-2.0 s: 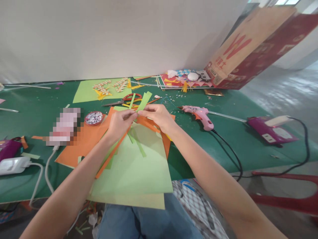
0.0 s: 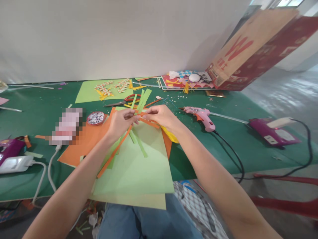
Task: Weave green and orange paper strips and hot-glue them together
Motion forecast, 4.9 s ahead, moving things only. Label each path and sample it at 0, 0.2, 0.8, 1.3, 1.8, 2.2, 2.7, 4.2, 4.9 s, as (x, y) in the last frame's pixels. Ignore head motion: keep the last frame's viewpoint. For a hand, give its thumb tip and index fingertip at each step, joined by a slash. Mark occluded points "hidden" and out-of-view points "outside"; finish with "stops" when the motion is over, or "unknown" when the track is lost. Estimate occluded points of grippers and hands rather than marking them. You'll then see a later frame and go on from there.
woven green and orange paper strips: (139, 114) (139, 115) (119, 101) (121, 102) (121, 102) (121, 103) (121, 103) (126, 105) (129, 105)
green paper strip: (133, 137) (133, 137) (133, 137) (132, 135) hidden hidden hidden (151, 110) (156, 112)
long orange paper strip: (115, 151) (115, 151) (115, 151) (115, 151) (115, 151) (115, 151) (115, 147) (123, 146) (123, 146)
left hand: (146, 116)/(137, 116) (146, 115)/(139, 118) (120, 98)/(117, 103) (123, 101)/(121, 104) (123, 101)/(122, 104) (123, 101)/(122, 104) (124, 100)/(121, 104) (128, 105)/(125, 107) (132, 106)/(128, 107)
right hand: (141, 117)/(144, 117) (140, 117)/(144, 118) (135, 123)/(134, 121) (136, 137)/(128, 133) (129, 132)/(130, 130) (128, 132)/(130, 129) (127, 130)/(127, 127) (148, 103)/(146, 103) (151, 104)/(150, 106)

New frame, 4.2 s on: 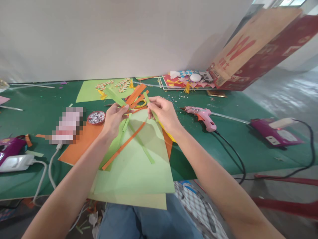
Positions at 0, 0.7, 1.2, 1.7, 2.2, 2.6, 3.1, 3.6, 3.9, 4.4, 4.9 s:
green paper strip: (152, 110) (157, 112) (158, 107) (157, 108) (158, 107) (158, 108) (154, 120) (156, 119) (158, 118) (156, 125) (155, 125)
left hand: (129, 105)/(126, 106) (133, 105)/(129, 107) (133, 104)/(127, 107) (133, 104)/(128, 106) (132, 105)/(128, 107) (133, 105)/(127, 107) (134, 105)/(130, 106) (137, 106)/(131, 107) (137, 106)/(132, 107) (135, 106)/(131, 106) (133, 106)/(127, 106)
right hand: (149, 103)/(147, 103) (152, 104)/(151, 106) (154, 102)/(153, 104) (153, 103)/(152, 104) (153, 101)/(151, 102) (153, 101)/(150, 103) (146, 106)/(146, 111) (148, 109)/(147, 111) (148, 108)/(148, 111) (144, 108)/(145, 113) (144, 108)/(147, 114)

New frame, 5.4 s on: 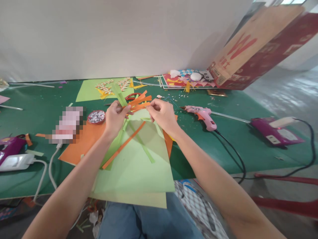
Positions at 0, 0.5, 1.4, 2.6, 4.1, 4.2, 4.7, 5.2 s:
green paper strip: (157, 125) (156, 125) (142, 106) (154, 124) (141, 111) (140, 112) (136, 109) hidden
left hand: (131, 106)/(126, 105) (132, 106)/(127, 106) (132, 105)/(127, 106) (134, 107)/(130, 106) (132, 101)/(128, 106) (134, 102)/(129, 108) (131, 101)/(128, 105) (137, 104)/(131, 111)
right hand: (148, 107)/(151, 112) (145, 106)/(149, 112) (140, 105)/(145, 110) (144, 106)/(146, 112) (140, 109)/(142, 115) (140, 109)/(142, 115) (136, 112)/(136, 116) (135, 113)/(136, 119)

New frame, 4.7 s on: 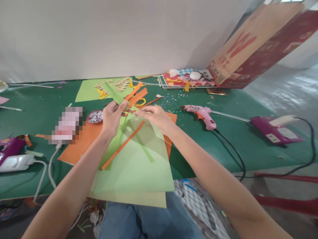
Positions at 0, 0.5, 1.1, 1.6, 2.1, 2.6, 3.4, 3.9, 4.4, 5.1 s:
woven green and orange paper strips: (127, 104) (132, 106) (130, 106) (133, 107) (134, 108) (131, 108) (136, 111) (137, 113) (136, 110) (137, 110)
left hand: (130, 101)/(127, 105) (136, 104)/(130, 111) (132, 103)/(129, 108) (135, 105)/(128, 113) (139, 106)/(129, 114) (133, 101)/(132, 105) (121, 94)/(134, 109) (139, 113)/(140, 118) (139, 106)/(139, 112) (141, 108)/(139, 114)
right hand: (135, 112)/(135, 116) (134, 113)/(135, 118) (130, 113)/(135, 119) (131, 112)/(135, 121) (132, 112)/(135, 120) (130, 114)/(135, 122) (141, 110)/(138, 112) (142, 110)/(138, 109) (138, 112)/(142, 117) (139, 115)/(144, 118)

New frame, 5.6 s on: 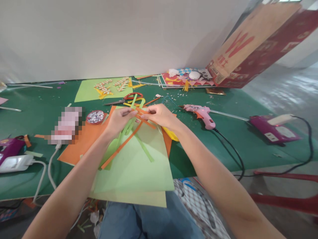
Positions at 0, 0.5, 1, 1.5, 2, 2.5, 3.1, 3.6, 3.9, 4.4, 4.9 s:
right hand: (139, 116)/(148, 120) (137, 119)/(145, 121) (138, 117)/(144, 122) (140, 116)/(142, 120) (140, 115)/(144, 120) (144, 106)/(145, 111) (149, 102)/(141, 104) (145, 112)/(141, 105) (148, 108)/(142, 94) (146, 110)/(140, 95) (146, 108)/(145, 101)

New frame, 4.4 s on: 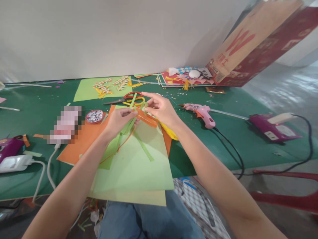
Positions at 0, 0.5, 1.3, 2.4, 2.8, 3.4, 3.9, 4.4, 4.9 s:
woven green and orange paper strips: (139, 113) (139, 112) (139, 113) (138, 110) (131, 107) (133, 107) (133, 108) stops
left hand: (141, 112)/(137, 119) (142, 113)/(138, 119) (143, 118)/(137, 120) (142, 113)/(138, 116) (135, 108)/(133, 108) (138, 107)/(134, 105) (139, 110)/(137, 108) (140, 111)/(138, 109) (141, 110)/(140, 110)
right hand: (145, 109)/(140, 93) (146, 107)/(145, 100) (147, 106)/(147, 101) (142, 109)/(139, 103) (146, 99)/(147, 100) (136, 111)/(139, 118) (138, 114)/(144, 119) (139, 116)/(144, 123) (140, 118)/(142, 122)

